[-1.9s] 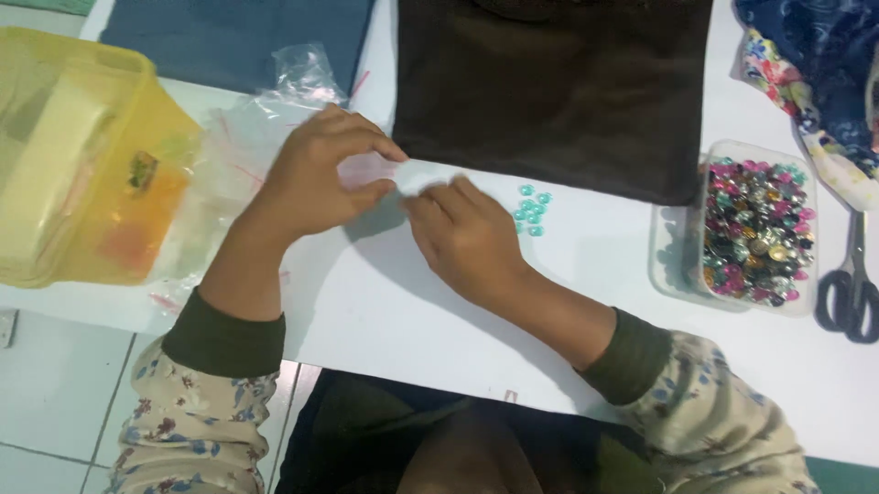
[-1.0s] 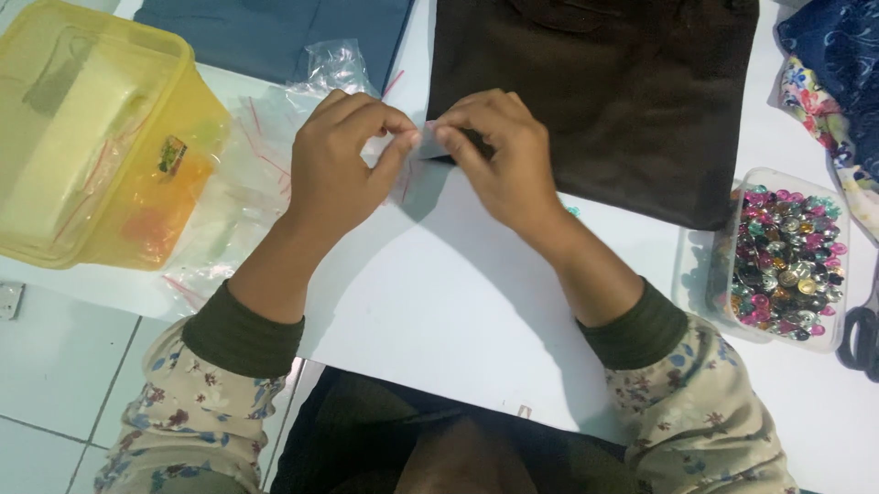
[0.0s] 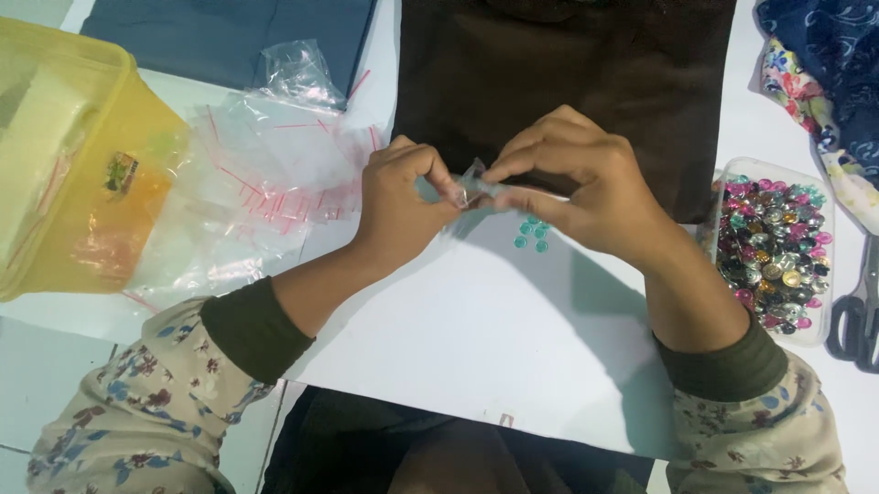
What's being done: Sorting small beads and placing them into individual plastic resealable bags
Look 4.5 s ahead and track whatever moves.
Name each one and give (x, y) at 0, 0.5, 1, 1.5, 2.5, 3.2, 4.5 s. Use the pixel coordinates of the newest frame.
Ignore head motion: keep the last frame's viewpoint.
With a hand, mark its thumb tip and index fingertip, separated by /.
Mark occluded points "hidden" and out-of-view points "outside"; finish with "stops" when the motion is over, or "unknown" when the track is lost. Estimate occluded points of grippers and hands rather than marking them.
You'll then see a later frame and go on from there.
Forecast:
small clear resealable bag: (470, 192) (470, 231) (474, 245) (469, 201) (477, 206) (478, 208) (476, 214)
teal bead: (521, 242) (521, 242) (521, 242) (521, 242) (532, 182) hidden hidden
left hand: (463, 199)/(448, 199) (487, 233)/(441, 231) (488, 237)/(515, 209) (488, 216)/(487, 165) (505, 228)/(496, 175) (501, 220)/(496, 169) (502, 226)/(494, 154)
right hand: (492, 204)/(489, 180) (475, 250)/(481, 228) (491, 244)/(473, 221) (546, 207)/(538, 196) (525, 182)/(527, 176) (536, 227)/(526, 213) (535, 185)/(534, 172)

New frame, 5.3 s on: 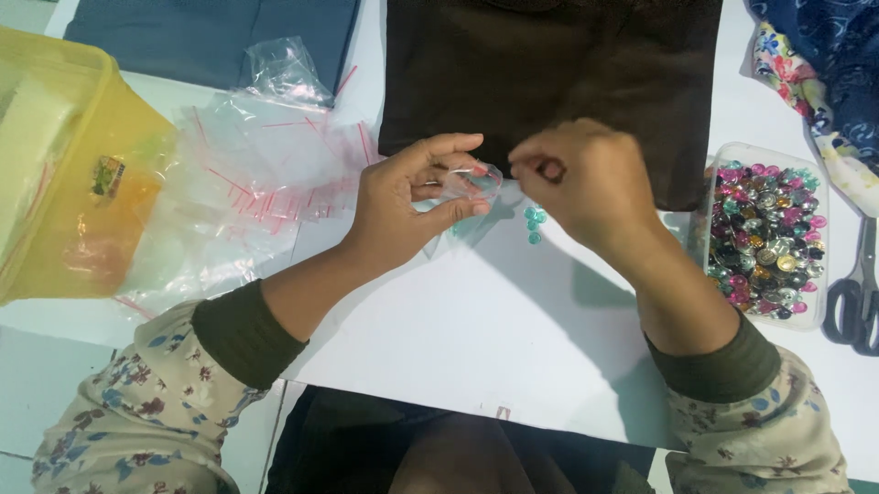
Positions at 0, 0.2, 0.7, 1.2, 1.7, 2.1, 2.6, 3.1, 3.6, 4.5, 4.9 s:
teal bead: (540, 215) (540, 215) (540, 215) (540, 215) (540, 215) (540, 215) (540, 215) hidden hidden (547, 217) (530, 170)
teal bead: hidden hidden (539, 205) hidden hidden hidden (548, 196) (492, 178) (480, 206) hidden hidden
teal bead: (530, 213) (530, 213) (530, 213) (530, 193) (530, 174) hidden hidden hidden hidden hidden hidden
teal bead: (508, 163) (503, 153) (475, 195) hidden hidden hidden hidden hidden hidden hidden hidden
right hand: (520, 171)/(521, 155) (505, 157)/(507, 142) (510, 156)/(505, 147) (532, 209)/(533, 219) (531, 179)/(525, 163) (539, 190)/(531, 169) (549, 205)/(549, 196) (494, 184)/(488, 169) (497, 187)/(488, 176) (548, 227)/(548, 213) (523, 182)/(529, 167)

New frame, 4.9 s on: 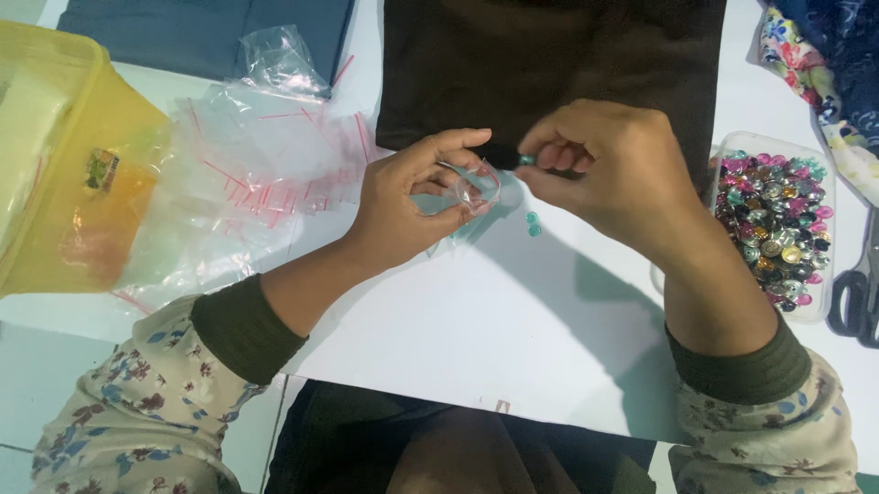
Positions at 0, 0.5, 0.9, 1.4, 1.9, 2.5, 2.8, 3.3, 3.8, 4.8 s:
small clear resealable bag: (467, 203) (468, 204) (469, 205) (469, 207) (469, 213) (470, 208) (472, 207) (471, 214) (475, 190) (432, 172)
teal bead: (534, 229) (534, 229) (534, 229) (534, 229) (534, 229) (534, 229) (522, 214) (492, 175) hidden hidden
teal bead: (532, 217) (532, 217) (527, 213) (507, 203) (475, 187) hidden hidden hidden hidden hidden
left hand: (476, 210)/(484, 138) (476, 209)/(485, 138) (486, 203)/(487, 143) (482, 205)/(485, 139) (487, 208)/(481, 137) (489, 208)/(487, 141) (489, 208)/(487, 140) (495, 214)/(488, 137) (479, 207)/(486, 137) (424, 142)/(441, 136)
right hand: (519, 172)/(525, 157) (520, 166)/(524, 161) (529, 216)/(529, 212) (506, 165)/(509, 146) (484, 178)/(479, 177) (533, 234)/(536, 220) (532, 228)/(536, 222) (490, 177)/(498, 170) (493, 203)/(492, 190) (458, 151)/(466, 108)

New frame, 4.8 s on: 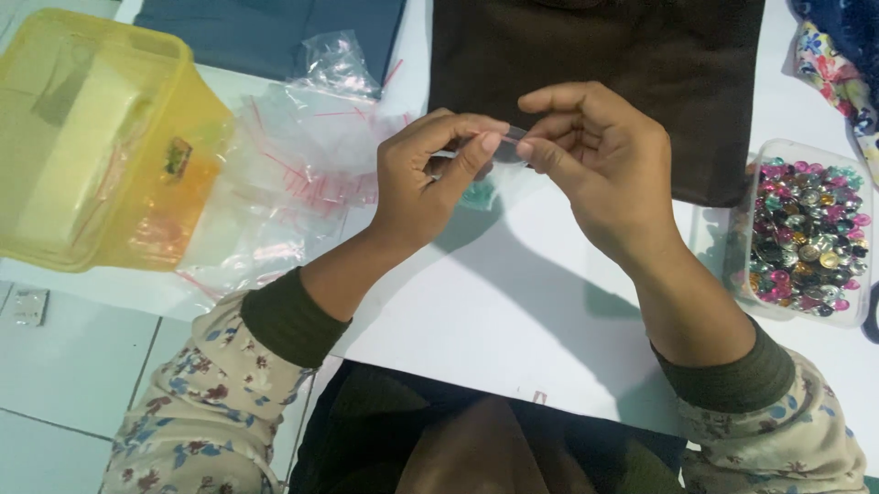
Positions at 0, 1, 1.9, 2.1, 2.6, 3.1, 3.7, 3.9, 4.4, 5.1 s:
small clear resealable bag: (492, 165) (16, 57) (169, 122) (120, 131) hidden hidden hidden hidden hidden hidden
left hand: (490, 136)/(502, 131) outside (138, 131)/(143, 97) (88, 54)/(75, 29) (507, 132)/(522, 114) (793, 201)/(813, 199) (832, 175)/(867, 163) (809, 166)/(831, 172) (819, 178)/(827, 185) (831, 181)/(863, 162)
right hand: (516, 146)/(527, 106) (89, 67)/(70, 30) (98, 58)/(89, 64) (151, 58)/(138, 70) (548, 164)/(544, 150) (878, 170)/(878, 164) (876, 188)/(870, 166) outside/(865, 165) (876, 203)/(852, 185) (862, 181)/(870, 173)

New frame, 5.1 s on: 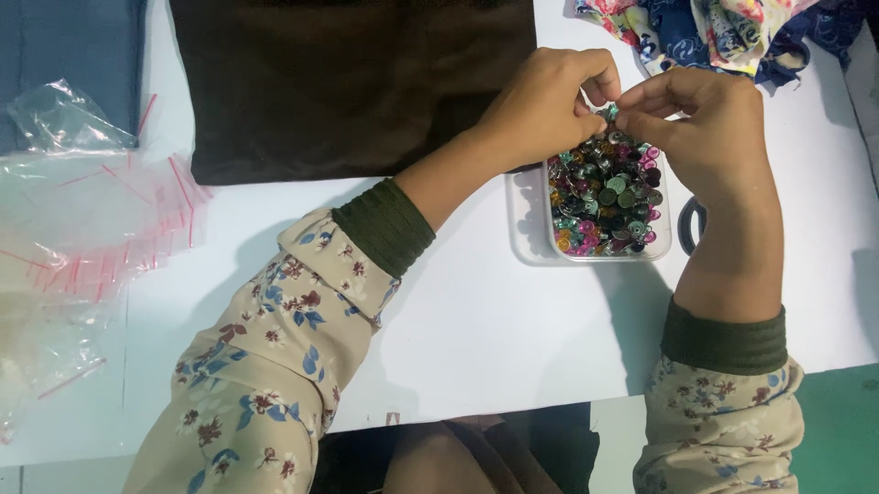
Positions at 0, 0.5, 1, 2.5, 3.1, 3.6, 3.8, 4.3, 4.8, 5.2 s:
teal bead: (608, 113) (605, 120) hidden (381, 207) (385, 205) hidden hidden hidden hidden hidden
left hand: (598, 124)/(610, 102) (609, 126)/(614, 114) (595, 123)/(615, 107) (382, 208)/(372, 196) (382, 214)/(367, 205) (434, 189)/(435, 176) (516, 160)/(519, 155) (573, 109)/(584, 122) (566, 97)/(609, 83) (414, 162)/(423, 153)
right hand: (621, 119)/(623, 110) (645, 108)/(633, 94) (648, 119)/(627, 94) (412, 192)/(390, 164) (402, 197)/(375, 170) (635, 120)/(606, 112) (632, 121)/(623, 116) (644, 103)/(628, 91) (634, 86)/(630, 76) (448, 171)/(440, 173)

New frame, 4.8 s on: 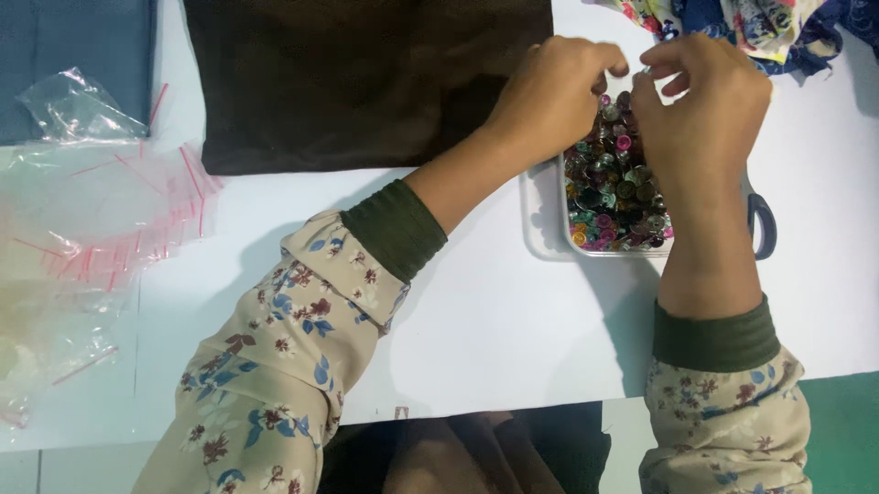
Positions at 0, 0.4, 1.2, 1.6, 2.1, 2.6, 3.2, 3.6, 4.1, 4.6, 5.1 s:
teal bead: hidden (427, 148) (390, 204) (390, 204) (389, 204) (389, 204) (389, 204) (389, 204) hidden hidden hidden
teal bead: hidden hidden hidden hidden hidden hidden hidden hidden (530, 133) (370, 232) (382, 225)
left hand: (577, 87)/(623, 72) (419, 153)/(428, 144) (385, 214)/(377, 201) (431, 189)/(424, 168) (585, 111)/(580, 108) (578, 112)/(590, 136) (569, 115)/(601, 117) (563, 178)/(580, 171) (538, 148)/(521, 130) (368, 247)/(356, 230) (379, 242)/(368, 225)
right hand: (649, 75)/(645, 65) (454, 163)/(445, 165) (399, 191)/(389, 190) (471, 143)/(454, 127) (678, 111)/(678, 98) (654, 156)/(644, 140) (669, 123)/(647, 103) (641, 122)/(643, 108) (590, 76)/(594, 67) (404, 213)/(389, 194) (407, 201)/(389, 185)

